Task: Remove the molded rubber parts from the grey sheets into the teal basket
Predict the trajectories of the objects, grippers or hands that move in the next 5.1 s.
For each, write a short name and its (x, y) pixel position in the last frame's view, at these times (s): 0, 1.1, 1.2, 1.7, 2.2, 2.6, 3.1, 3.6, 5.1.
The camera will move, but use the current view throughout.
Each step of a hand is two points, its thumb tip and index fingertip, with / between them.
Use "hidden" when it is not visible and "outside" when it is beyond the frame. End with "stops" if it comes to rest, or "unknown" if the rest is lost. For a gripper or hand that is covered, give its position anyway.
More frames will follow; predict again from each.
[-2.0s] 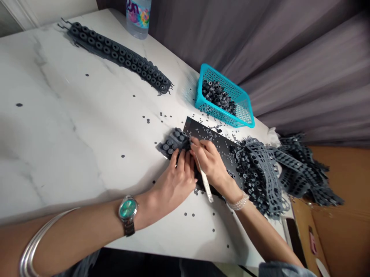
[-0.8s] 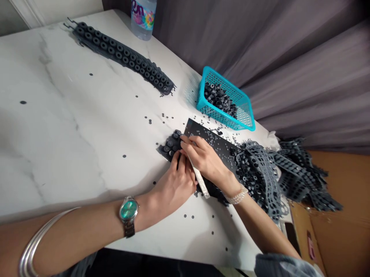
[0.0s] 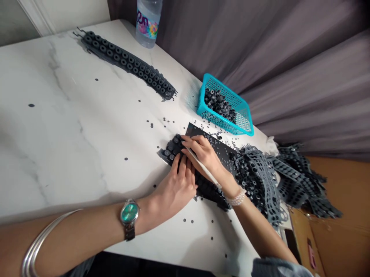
white pen-shaped tool: (204, 168) (204, 171) (204, 171) (202, 177) (225, 155) (204, 175) (198, 177) (209, 160) (260, 196)
grey rubber sheet with molded rings: (194, 168) (193, 168) (193, 168) (193, 167) (198, 167) (194, 168) (194, 168) (196, 167) (193, 151)
left hand: (195, 182)/(191, 164) (194, 183)/(191, 166) (194, 182)/(191, 166) (191, 182)/(192, 165) (196, 182)/(194, 164) (194, 182)/(190, 165) (191, 182)/(189, 168) (195, 182)/(194, 164) (208, 163)/(208, 153)
right hand: (184, 150)/(179, 144) (184, 154)/(178, 148) (183, 155)/(178, 149) (185, 153)/(178, 148) (206, 139)/(203, 135) (184, 157)/(177, 150) (183, 157)/(176, 152) (198, 141)/(195, 133) (253, 178)/(244, 174)

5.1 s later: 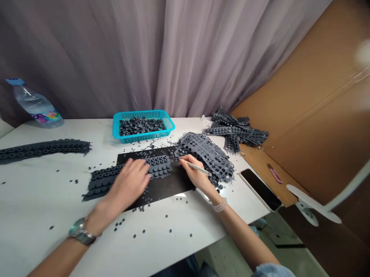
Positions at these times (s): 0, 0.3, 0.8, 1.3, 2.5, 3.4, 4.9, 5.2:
white pen-shaped tool: (197, 168) (189, 179) (187, 189) (185, 190) (189, 184) (188, 181) (188, 198) (184, 203)
left hand: (147, 174)/(148, 166) (168, 185)/(169, 169) (170, 187)/(171, 174) (171, 187)/(172, 174) (171, 188)/(173, 175) (171, 188)/(173, 175) (170, 188)/(167, 175) (169, 189)/(168, 176)
right hand: (181, 160)/(179, 161) (176, 171)/(172, 167) (174, 176)/(171, 172) (174, 175)/(171, 175) (176, 170)/(172, 168) (179, 168)/(175, 165) (172, 183)/(168, 180) (172, 184)/(168, 181)

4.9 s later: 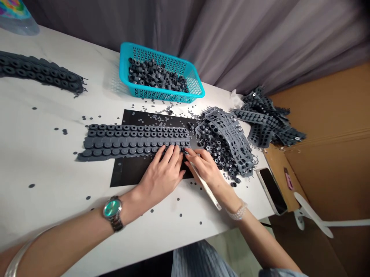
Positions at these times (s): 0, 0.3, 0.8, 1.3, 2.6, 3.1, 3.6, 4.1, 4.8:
white pen-shaped tool: (205, 186) (199, 189) (210, 175) (202, 176) (195, 179) (207, 186) (197, 181) (202, 187) (213, 166)
right hand: (188, 163)/(183, 158) (187, 164)/(182, 159) (192, 155)/(188, 148) (186, 157)/(181, 151) (183, 155)/(178, 152) (186, 164)/(182, 159) (188, 157)/(183, 154) (184, 167)/(179, 161) (198, 149)/(196, 141)

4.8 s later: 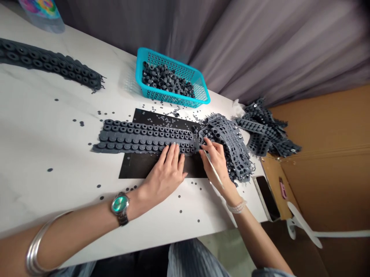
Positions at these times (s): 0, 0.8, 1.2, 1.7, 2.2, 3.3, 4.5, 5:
white pen-shaped tool: (213, 168) (197, 176) (192, 179) (202, 174) (195, 177) (194, 186) (192, 176) (197, 165)
right hand: (201, 151)/(199, 143) (182, 158)/(178, 152) (180, 158)/(176, 155) (187, 155)/(182, 146) (181, 158)/(177, 153) (181, 164)/(176, 159) (176, 157)/(172, 152) (190, 148)/(185, 140)

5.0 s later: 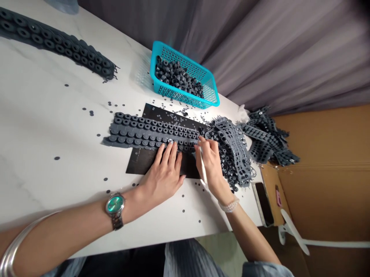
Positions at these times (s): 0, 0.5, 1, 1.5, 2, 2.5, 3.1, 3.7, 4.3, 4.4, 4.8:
white pen-shaped tool: (203, 166) (200, 185) (191, 183) (207, 176) (199, 174) (202, 166) (196, 177) (196, 175) (188, 171) (197, 157) (201, 183)
right hand: (196, 149)/(192, 140) (184, 162)/(180, 156) (183, 161)/(176, 155) (192, 154)/(189, 147) (184, 155)/(179, 149) (192, 148)/(187, 143) (180, 156)/(176, 150) (180, 155)/(175, 149) (183, 149)/(178, 146) (190, 143)/(185, 139) (183, 161)/(178, 156)

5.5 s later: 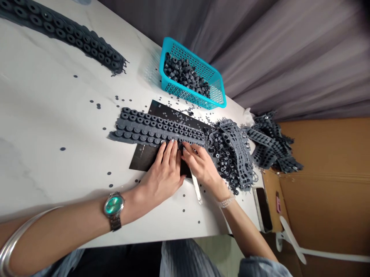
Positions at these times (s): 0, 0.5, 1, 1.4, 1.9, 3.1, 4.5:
white pen-shaped tool: (194, 180) (202, 169) (208, 178) (200, 181) (202, 182) (199, 182) (196, 172)
grey rubber sheet with molded rings: (159, 130) (170, 133) stops
left hand: (183, 173)/(181, 149) (184, 173)/(181, 150) (182, 161)/(185, 147) (182, 162)/(183, 147) (182, 161)/(184, 148) (182, 162)/(184, 147) (181, 166)/(180, 149)
right hand: (185, 159)/(179, 153) (202, 150)/(197, 144) (196, 157)/(193, 152) (187, 158)/(185, 152) (189, 158)/(185, 152) (187, 160)/(184, 154) (184, 151)/(180, 146)

